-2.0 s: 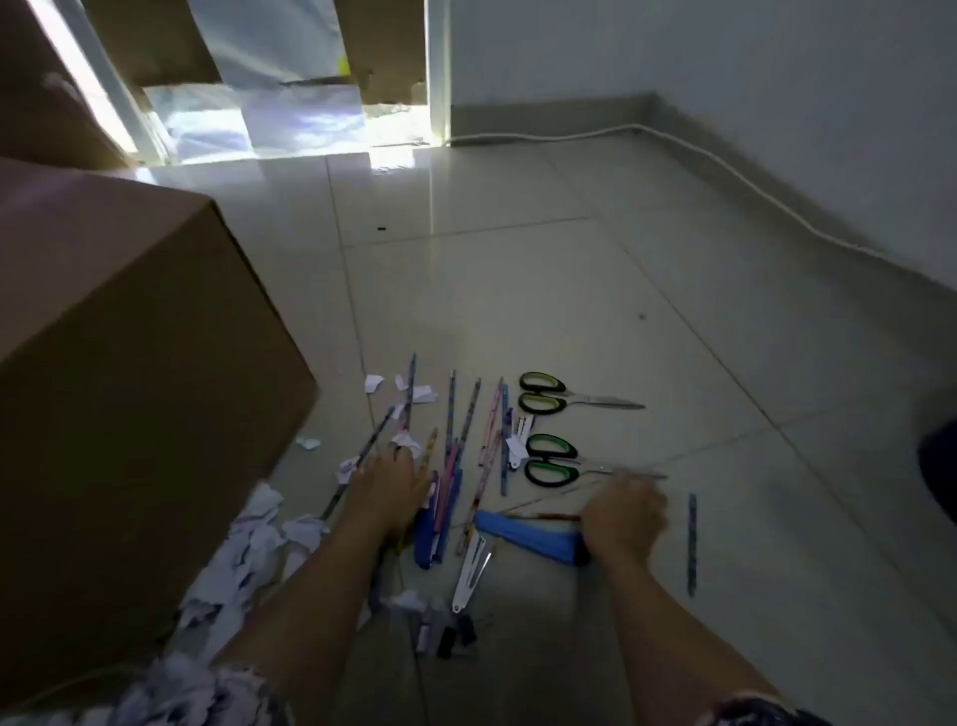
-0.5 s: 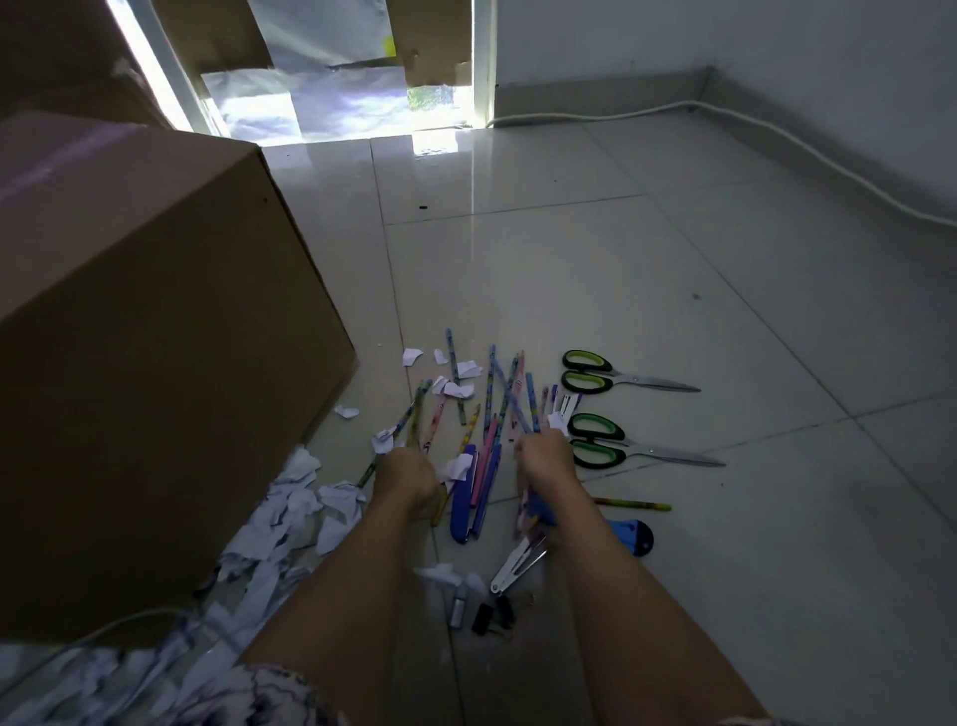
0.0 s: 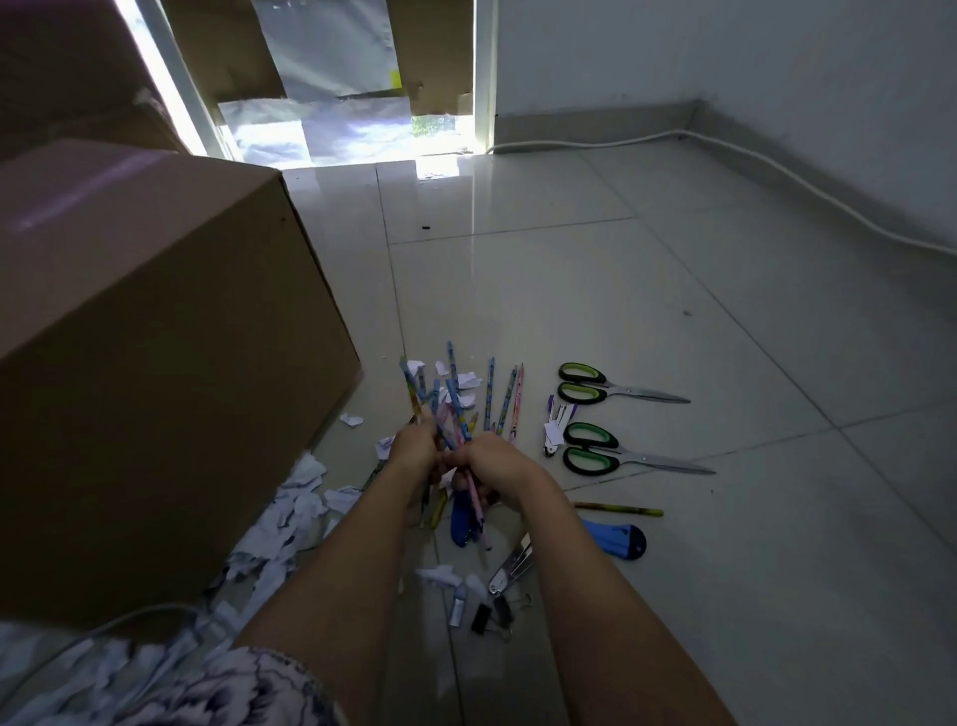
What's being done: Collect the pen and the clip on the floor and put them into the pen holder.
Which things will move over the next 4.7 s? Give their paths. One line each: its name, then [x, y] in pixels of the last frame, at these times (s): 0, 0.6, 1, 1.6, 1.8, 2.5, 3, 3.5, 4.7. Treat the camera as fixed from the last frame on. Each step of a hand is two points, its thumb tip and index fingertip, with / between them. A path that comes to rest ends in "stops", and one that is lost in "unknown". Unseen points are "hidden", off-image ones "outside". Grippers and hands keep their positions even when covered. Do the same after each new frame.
bunch of colorful pencils: [449, 437] [472, 424] [488, 423] [462, 412] [437, 403] [411, 462] [391, 437] [415, 429] [437, 400]
left hand: [429, 407]/[442, 437] [459, 417]/[475, 432] [492, 419]/[499, 413] [484, 372]/[476, 389] [448, 367]/[462, 388] [414, 433]/[413, 434] [409, 418]/[404, 423] [451, 434]/[411, 431] [444, 387]/[448, 404]
right hand: [445, 460]/[447, 477] [475, 401]/[466, 421] [476, 390]/[463, 409] [454, 407]/[447, 421] [430, 414]/[409, 405] [411, 463]/[406, 471] [468, 458]/[478, 452] [476, 436]/[485, 433] [494, 405]/[500, 410]

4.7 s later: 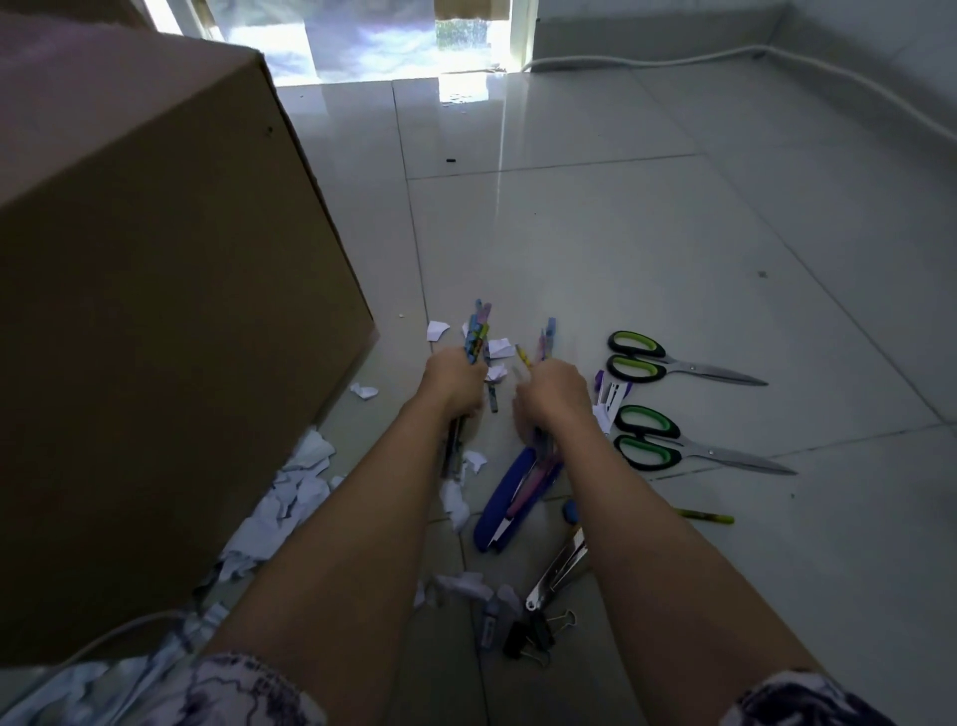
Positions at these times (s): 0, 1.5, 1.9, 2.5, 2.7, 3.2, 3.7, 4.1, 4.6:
bunch of colorful pencils: [467, 374] [470, 410] [469, 436] [467, 411] [460, 427] [466, 450] [491, 458] [511, 469] [493, 462]
yellow-green patterned pencil: [691, 515] [691, 515] [691, 515] [691, 515] [691, 515] [691, 515] [691, 515] [659, 521] [623, 529]
left hand: [475, 359]/[480, 380] [481, 358]/[486, 382] [474, 395]/[487, 408] [488, 405]/[486, 402] [471, 402]/[469, 405] [478, 425]/[471, 422] [504, 432]/[502, 429] [518, 439]/[523, 438] [498, 439]/[506, 441]
right hand: [534, 382]/[539, 387] [461, 404]/[476, 445] [477, 401]/[485, 432] [498, 332]/[451, 394] [506, 396]/[498, 412] [563, 448]/[578, 433] [601, 375]/[596, 384] [624, 506]/[642, 504] [609, 531]/[633, 523]

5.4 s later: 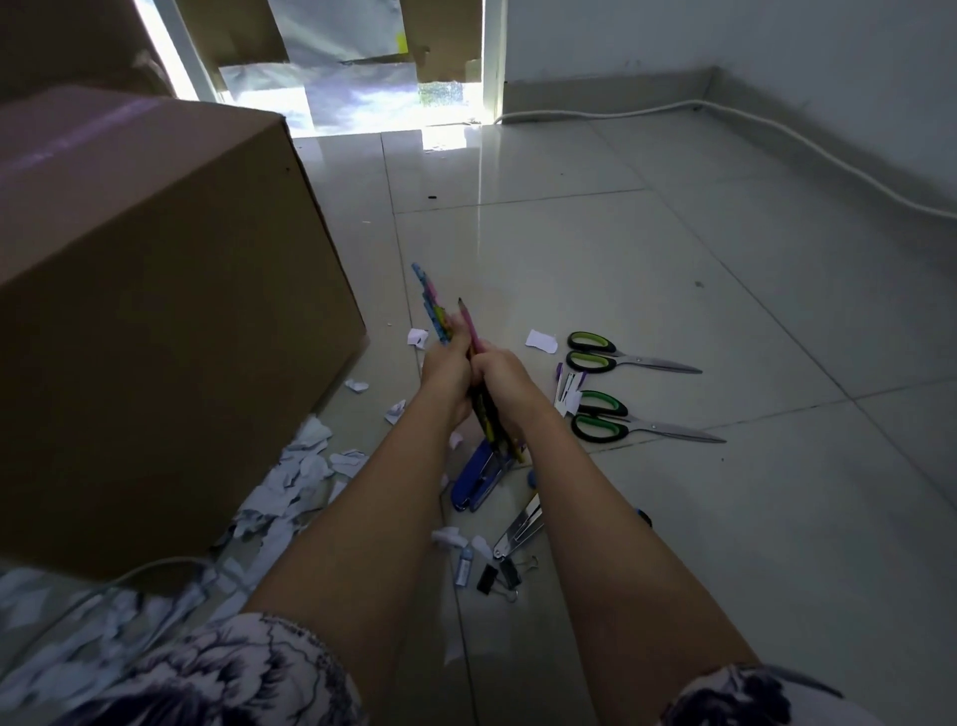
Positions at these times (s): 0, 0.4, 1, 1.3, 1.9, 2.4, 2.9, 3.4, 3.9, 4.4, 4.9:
bunch of colorful pencils: [467, 364] [487, 336] [513, 338] [512, 351] [505, 328] [435, 447] [441, 470] [435, 465] [430, 465] [444, 467] [463, 472]
black binder clips: [498, 576] [498, 576] [498, 576] [498, 576] [498, 576] [498, 576] [512, 543] [526, 507] [537, 542] [548, 579] [552, 510]
left hand: [461, 312]/[478, 334] [505, 310]/[504, 312] [544, 343]/[537, 335] [542, 364]/[536, 348] [534, 330]/[530, 334] [454, 449]/[443, 444] [458, 478]/[450, 467] [455, 471]/[449, 458] [450, 468]/[447, 458] [464, 475]/[458, 468] [484, 480]/[480, 478]
right hand: [462, 386]/[441, 361] [493, 379]/[489, 327] [506, 384]/[494, 374] [504, 381]/[498, 369] [502, 365]/[497, 359] [496, 579]/[525, 560] [498, 551]/[510, 529] [519, 500]/[516, 500] [449, 574]/[462, 563] [494, 581]/[513, 599] [537, 671]/[542, 661]

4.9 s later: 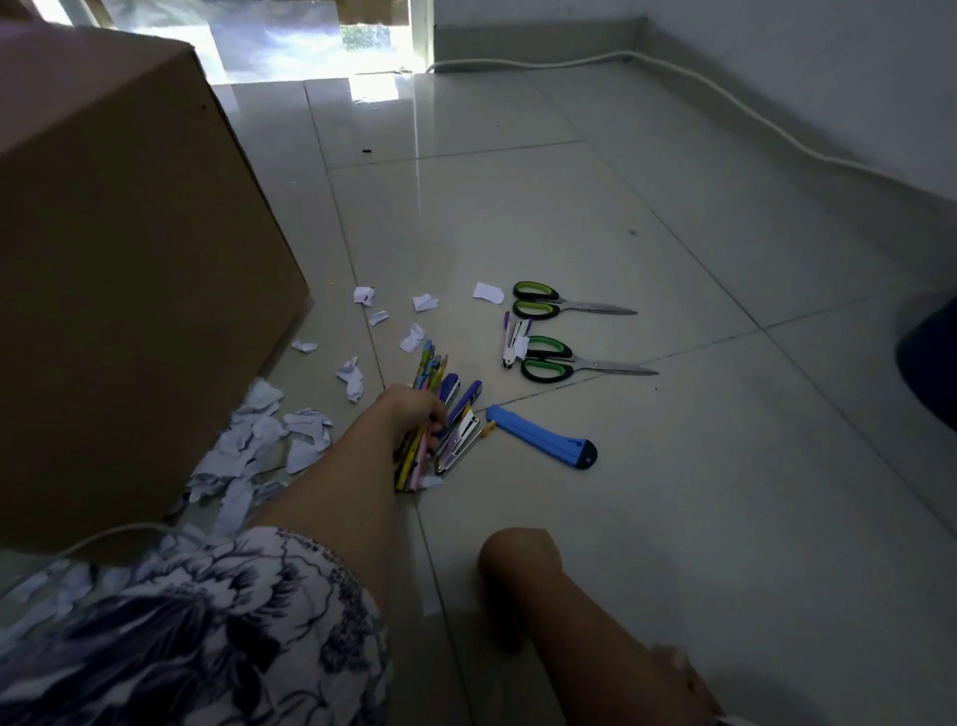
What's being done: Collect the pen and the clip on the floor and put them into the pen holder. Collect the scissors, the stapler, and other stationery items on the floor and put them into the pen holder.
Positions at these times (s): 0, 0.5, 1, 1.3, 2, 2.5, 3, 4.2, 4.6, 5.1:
bunch of colorful pencils: [420, 418] [423, 363] [540, 136] hidden hidden hidden hidden hidden hidden hidden
black binder clips: [506, 442] [506, 390] [639, 254] hidden hidden hidden hidden hidden hidden hidden
left hand: [441, 424]/[437, 421] [447, 365]/[443, 363] [538, 239]/[524, 252] outside unknown
right hand: [502, 586]/[506, 580] [496, 367]/[486, 377] [628, 243]/[614, 230] outside unknown

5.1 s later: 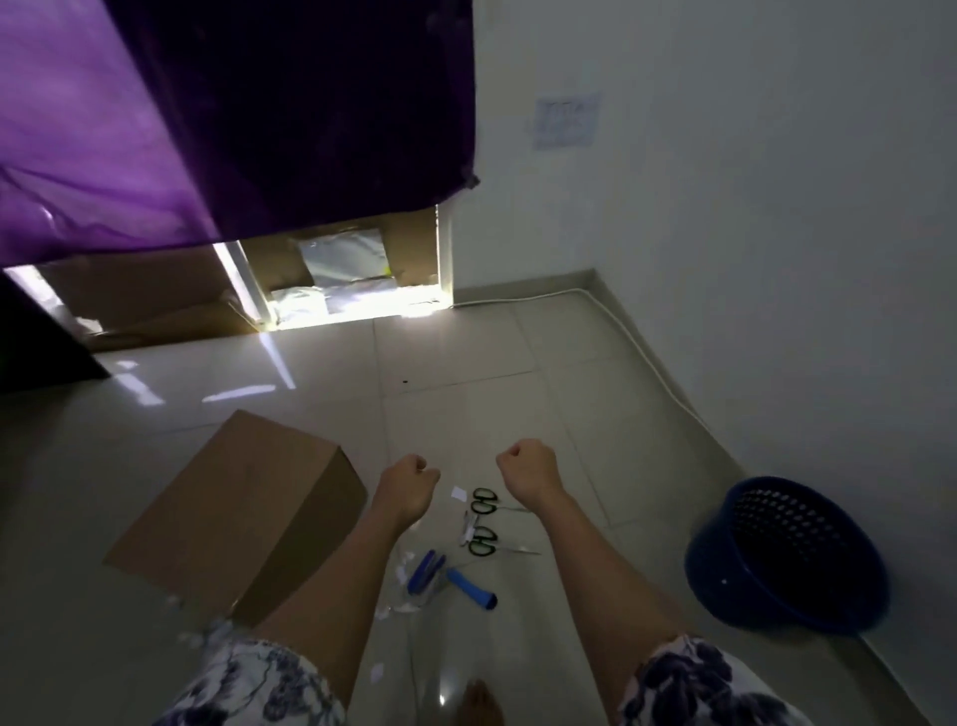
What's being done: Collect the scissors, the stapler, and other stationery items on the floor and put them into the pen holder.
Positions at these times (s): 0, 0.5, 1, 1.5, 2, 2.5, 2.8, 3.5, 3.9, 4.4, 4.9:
black and lime scissors: [498, 504] [498, 504] [492, 502] [507, 516] [491, 534] [494, 514] [464, 489] [406, 522] [422, 521] [422, 520] [414, 526]
black and green scissors: [498, 545] [498, 545] [498, 545] [498, 545] [490, 543] [489, 523] [458, 497] [409, 532] [427, 530] [424, 526] [417, 532]
blue box cutter: [471, 588] [471, 588] [471, 588] [471, 588] [471, 588] [471, 588] [471, 588] [456, 578] [464, 571] [423, 531] [415, 534]
left hand: [433, 467]/[428, 473] [431, 485]/[431, 490] [453, 516]/[452, 518] [454, 523]/[454, 526] [453, 525]/[454, 529] [452, 531]/[456, 530] [473, 516]/[474, 505] [413, 538]/[409, 538] [432, 532]/[427, 537] [436, 536]/[432, 536] [418, 542]/[418, 543]
right hand: [507, 458]/[514, 468] [479, 491]/[476, 497] [481, 517]/[481, 502] [493, 525]/[501, 506] [483, 542]/[481, 526] [477, 530]/[492, 505] [446, 490]/[466, 475] [444, 561]/[450, 555] [452, 557]/[460, 560] [432, 521]/[433, 517] [450, 540]/[462, 537]

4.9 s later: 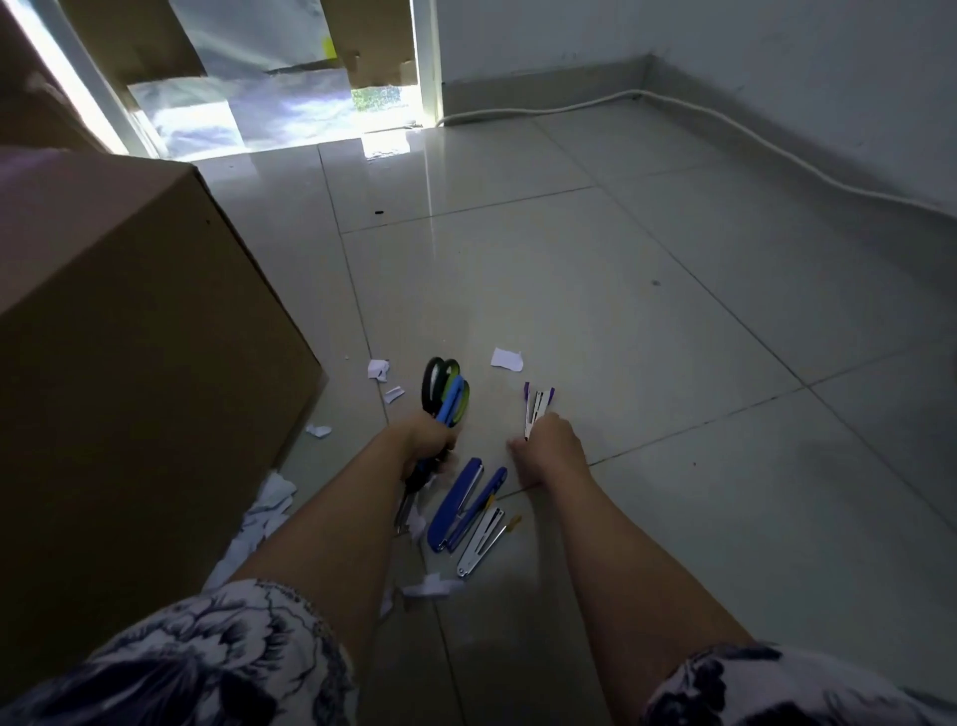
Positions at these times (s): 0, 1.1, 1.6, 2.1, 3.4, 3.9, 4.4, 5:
black and lime scissors: [434, 413] [444, 409] [430, 396] [460, 355] hidden hidden hidden hidden
black and green scissors: [443, 422] [453, 416] [437, 402] [475, 336] hidden hidden hidden hidden
blue box cutter: [440, 425] [448, 421] [438, 405] [469, 365] hidden hidden hidden hidden
blue stapler: [462, 506] [459, 475] [458, 453] [498, 412] hidden hidden hidden hidden
small silver stapler with yellow tips: [483, 540] [483, 540] [503, 528] [574, 393] hidden hidden hidden hidden
small silver stapler with purple tips: [535, 413] [527, 440] [516, 474] [615, 385] hidden hidden hidden hidden
left hand: [448, 446]/[448, 446] [477, 449]/[444, 433] [468, 424]/[441, 418] [507, 368]/[485, 370] unknown
right hand: [514, 438]/[536, 434] [515, 454]/[526, 460] [494, 501]/[504, 510] [579, 385]/[588, 384] unknown

